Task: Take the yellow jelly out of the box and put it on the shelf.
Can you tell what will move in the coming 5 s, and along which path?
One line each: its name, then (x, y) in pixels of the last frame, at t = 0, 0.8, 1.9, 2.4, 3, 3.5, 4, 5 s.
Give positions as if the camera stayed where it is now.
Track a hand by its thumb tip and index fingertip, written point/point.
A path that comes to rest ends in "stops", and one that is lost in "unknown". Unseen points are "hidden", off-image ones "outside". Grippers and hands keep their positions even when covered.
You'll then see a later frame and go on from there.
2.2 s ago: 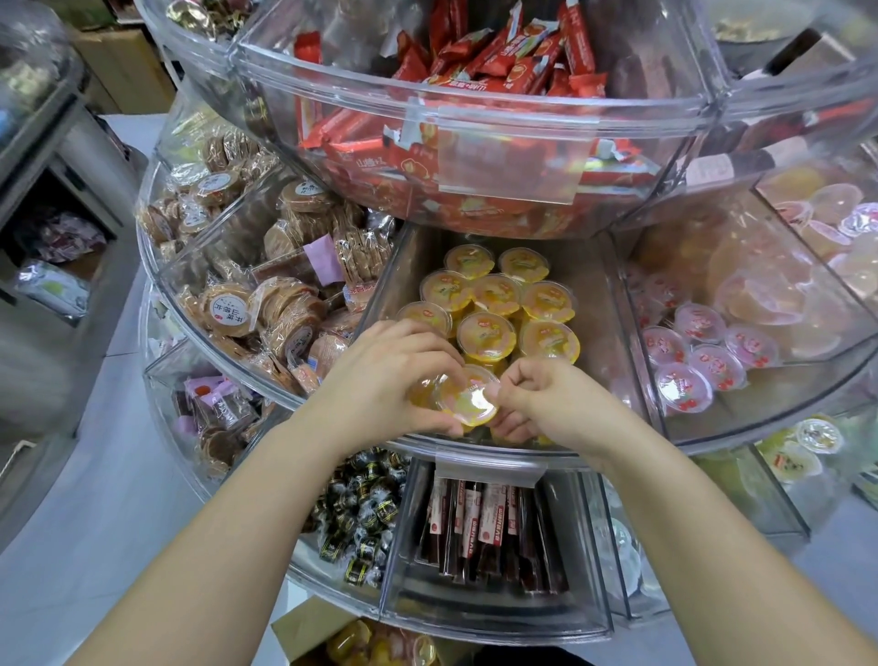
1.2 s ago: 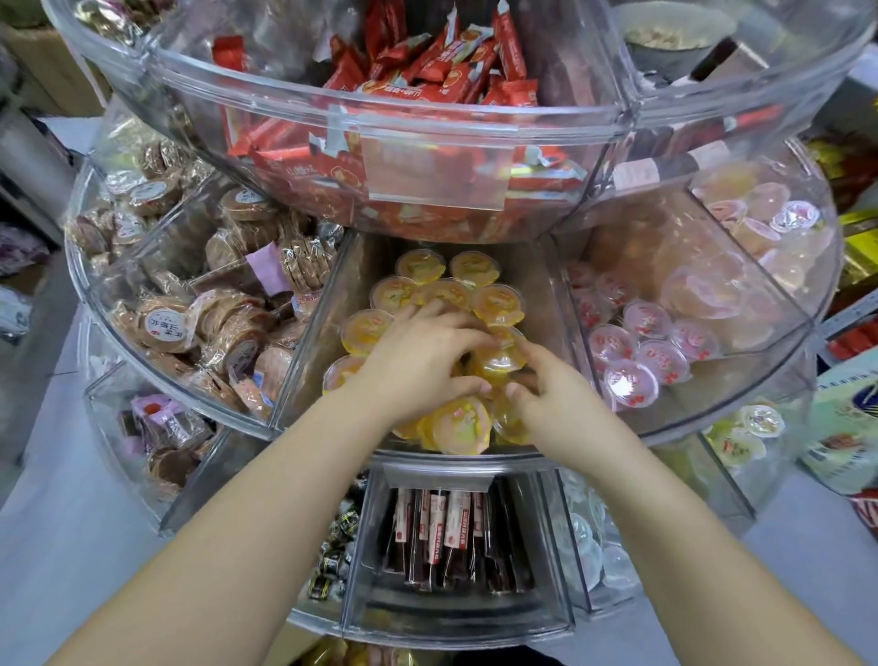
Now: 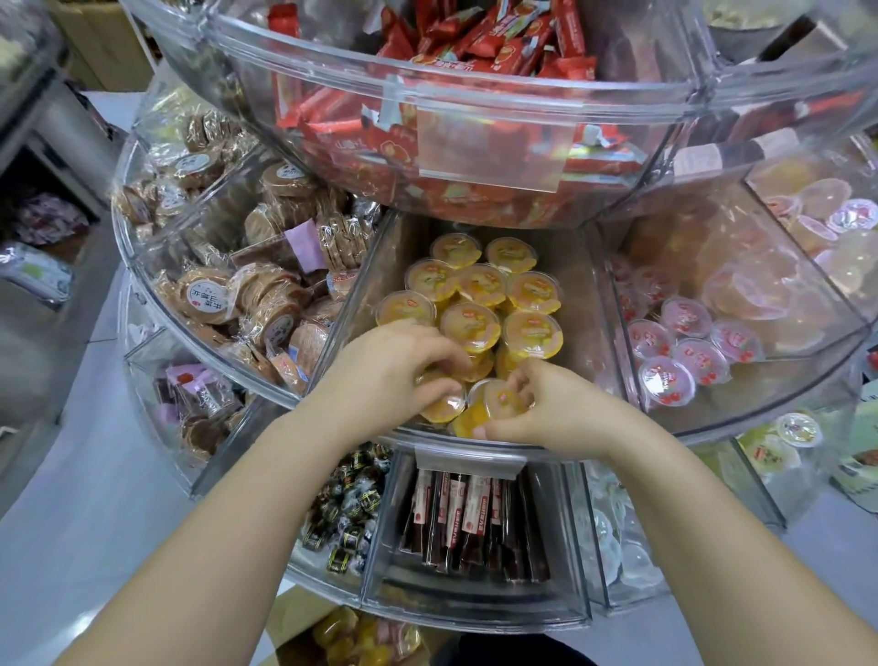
yellow jelly cup: (494, 404) (443, 379) (436, 376) hidden hidden hidden hidden hidden
yellow jelly cup: hidden hidden hidden hidden outside outside outside (513, 380)
yellow jelly cup: hidden hidden hidden hidden (370, 660) (355, 661) outside (568, 377)
left hand: (464, 383)/(472, 363) (433, 363)/(437, 336) (396, 381)/(403, 335) outside (352, 663)/outside outside/(320, 653) outside (515, 403)/(539, 337)
right hand: (468, 434)/(503, 398) (464, 378)/(456, 369) (473, 360)/(473, 352) outside (371, 663)/(373, 650) outside/(361, 656) outside (553, 411)/(556, 345)

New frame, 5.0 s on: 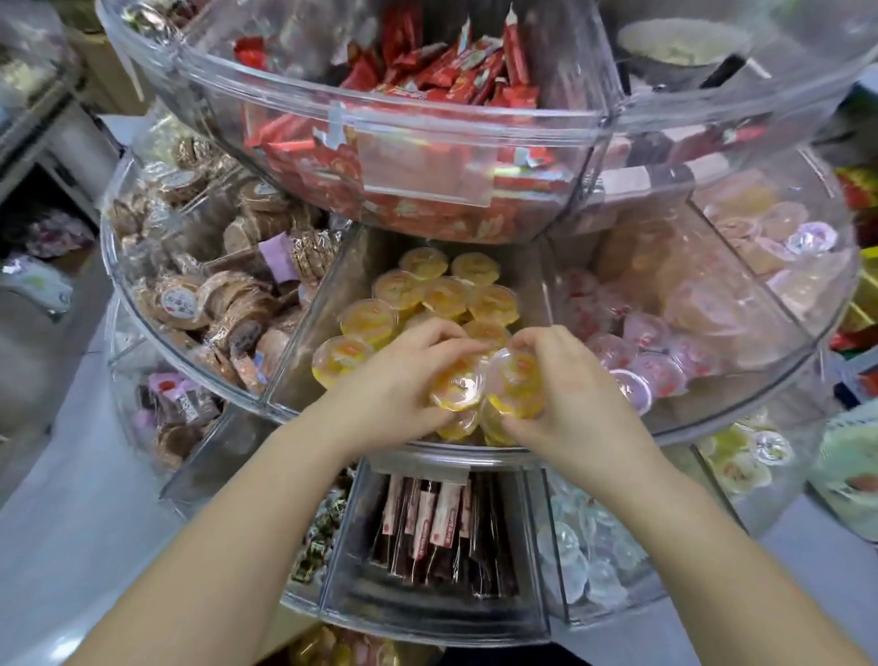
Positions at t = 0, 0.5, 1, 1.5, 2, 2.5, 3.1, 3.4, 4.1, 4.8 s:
yellow jelly cup: (457, 383) (451, 390) (451, 388) (456, 383) (396, 374) stops
yellow jelly cup: (516, 383) (514, 396) (514, 389) (515, 386) (461, 389) stops
yellow jelly cup: outside outside outside outside outside outside outside outside outside (289, 345)
yellow jelly cup: outside outside outside outside outside outside (332, 665) outside outside (436, 376)
left hand: (464, 407)/(489, 344) (441, 413)/(472, 350) (431, 418)/(460, 372) (433, 407)/(444, 380) (307, 443)/(300, 431) outside outside (316, 658)/outside outside (347, 373)/(304, 303)
right hand: (501, 416)/(504, 352) (504, 430)/(498, 366) (518, 426)/(514, 371) (527, 430)/(508, 380) (384, 434)/(367, 413) outside outside/(337, 636) outside/(342, 646) outside (396, 418)/(407, 347)

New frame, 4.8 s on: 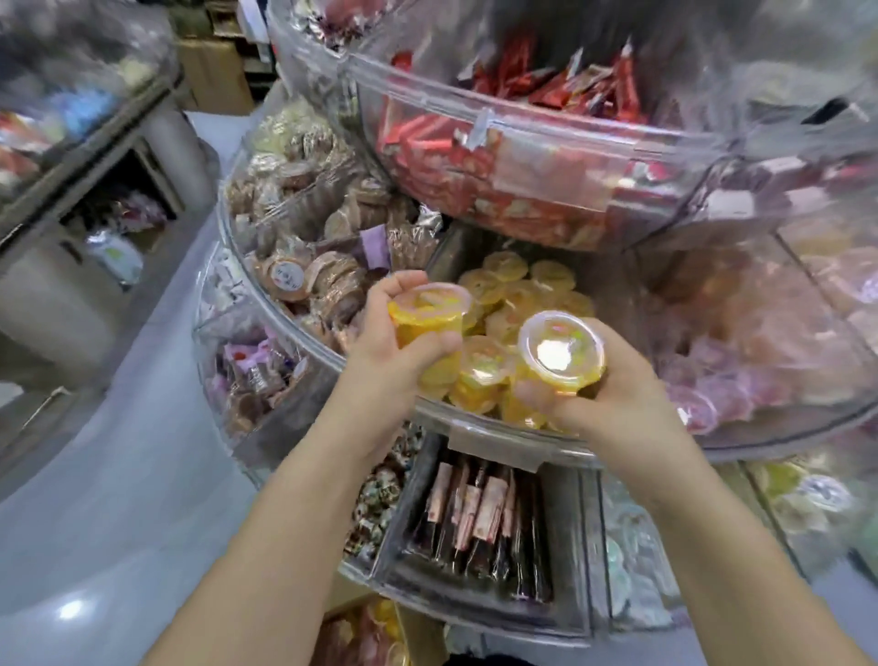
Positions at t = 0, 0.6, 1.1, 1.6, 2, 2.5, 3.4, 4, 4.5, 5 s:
yellow jelly cup: (429, 312) (453, 281) (450, 273) stops
yellow jelly cup: (561, 352) (522, 296) (519, 292) stops
yellow jelly cup: hidden hidden hidden hidden hidden (303, 642) (188, 664) (375, 455) (489, 332) (439, 315)
yellow jelly cup: hidden hidden hidden hidden hidden (372, 615) (259, 637) (458, 461) (617, 300) (581, 306)
left hand: (468, 344)/(432, 280) (475, 318)/(455, 241) (474, 303)/(446, 248) (355, 337)/(348, 302) (227, 657)/(224, 638) (329, 648)/(305, 643) (200, 663)/(195, 656) (421, 490)/(402, 427) (546, 356)/(487, 308) (478, 342)/(464, 288)
right hand: (507, 390)/(522, 328) (501, 333)/(517, 283) (499, 327)/(520, 284) (410, 334)/(428, 301) (260, 662)/(258, 651) (369, 632)/(369, 607) outside/(248, 620) (434, 504)/(429, 409) (588, 331)/(603, 258) (556, 332)/(576, 270)

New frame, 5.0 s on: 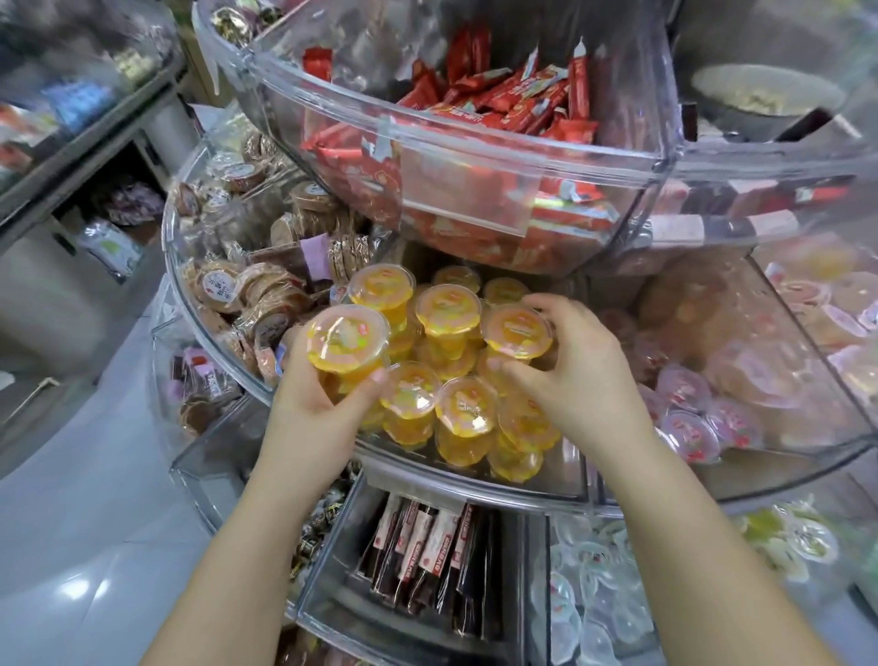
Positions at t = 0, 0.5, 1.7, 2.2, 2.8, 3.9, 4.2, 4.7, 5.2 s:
yellow jelly cup: (347, 342) (357, 346) (356, 325) stops
yellow jelly cup: (301, 643) (301, 643) (301, 643) (301, 643) (306, 633) (254, 553) (387, 456) (416, 344) (417, 350)
yellow jelly cup: outside outside outside outside outside (370, 592) (502, 481) (499, 392) (482, 378)
left hand: (391, 373)/(368, 315) (393, 376)/(336, 312) (122, 628)/(117, 611) outside (308, 631)/(286, 635) (331, 582)/(242, 460) (455, 495)/(401, 400) (453, 387)/(431, 295) (428, 393)/(428, 328)
right hand: (488, 362)/(516, 293) (451, 367)/(461, 330) (193, 583)/(178, 563) outside outside/(334, 659) (345, 654)/(319, 544) (428, 521)/(485, 440) (451, 421)/(489, 351) (444, 410)/(491, 367)

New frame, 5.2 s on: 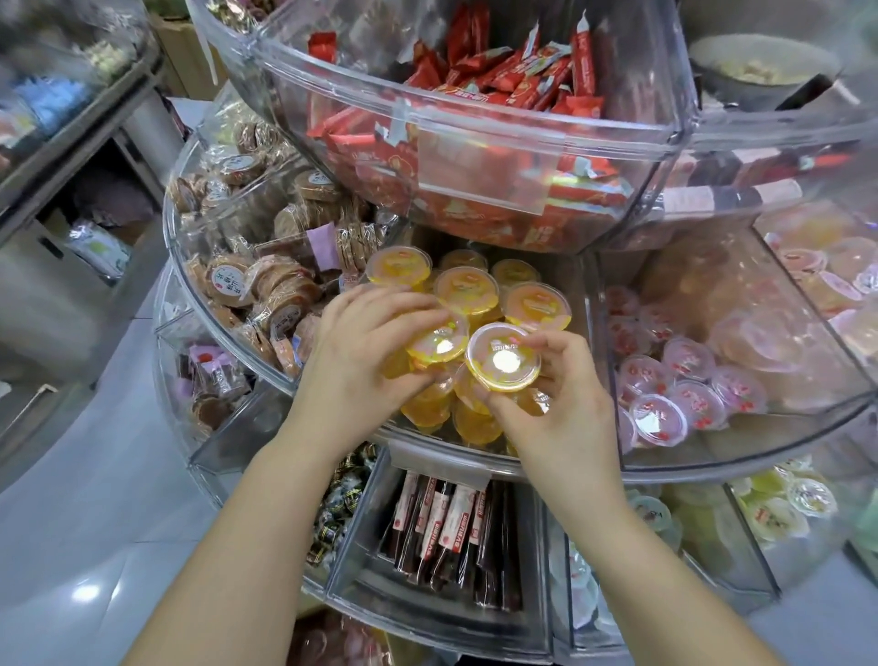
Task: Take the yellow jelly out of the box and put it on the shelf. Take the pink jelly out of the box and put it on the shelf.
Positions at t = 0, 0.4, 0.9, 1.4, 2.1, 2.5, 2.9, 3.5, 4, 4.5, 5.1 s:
yellow jelly cup: (503, 357) (494, 342) stops
yellow jelly cup: (376, 621) (376, 621) (376, 621) (376, 621) (393, 626) (324, 649) outside (600, 446) (578, 385) (565, 371) (567, 359)
pink jelly cup: hidden hidden hidden hidden (328, 637) outside outside (420, 462) (459, 446) (446, 441) (464, 429)
left hand: (449, 375)/(445, 312) (445, 364)/(437, 308) (361, 360)/(348, 317) outside (327, 648)/(317, 628) (285, 664)/(275, 647) outside (478, 478)/(408, 405) (522, 461)/(464, 393) (507, 463)/(449, 382) (529, 450)/(471, 365)
right hand: (467, 390)/(514, 345) (473, 376)/(494, 324) (456, 400)/(471, 350) outside (369, 615)/(369, 596) outside/(316, 635) outside/(234, 662) (553, 491)/(581, 413) (539, 429)/(573, 341) (517, 417)/(565, 350) (562, 413)/(609, 338)

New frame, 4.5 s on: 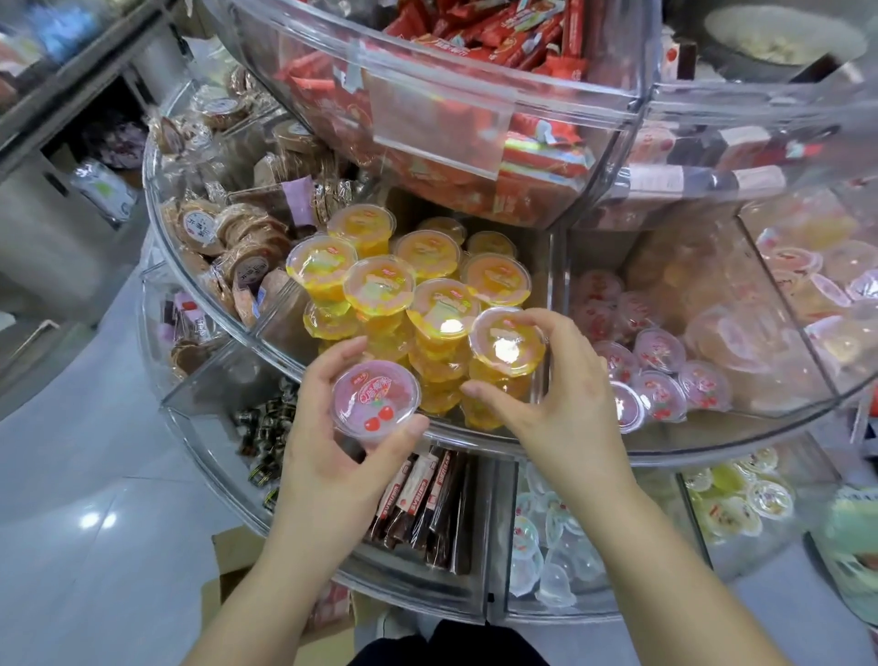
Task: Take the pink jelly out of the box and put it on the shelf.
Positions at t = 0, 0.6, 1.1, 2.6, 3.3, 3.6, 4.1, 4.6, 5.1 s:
pink jelly cup: (375, 400) (391, 389) (709, 313) (669, 270) hidden hidden hidden hidden hidden
open cardboard box: (291, 601) (291, 601) (291, 601) (291, 601) (291, 601) (285, 601) (327, 627) outside outside
pink jelly cup: hidden hidden hidden hidden (339, 611) (339, 611) (339, 611) (339, 611) (490, 629)
left hand: (427, 425)/(379, 341) (447, 414)/(400, 325) (789, 346)/(738, 256) (614, 352)/(641, 318) outside (236, 653)/(218, 634) outside outside outside
right hand: (457, 385)/(506, 321) (496, 385)/(553, 314) (706, 360)/(703, 279) (644, 325)/(653, 305) outside/(309, 659) (345, 599)/(360, 575) (393, 594)/(387, 591) (490, 613)/(488, 608) (476, 660)/(470, 624)

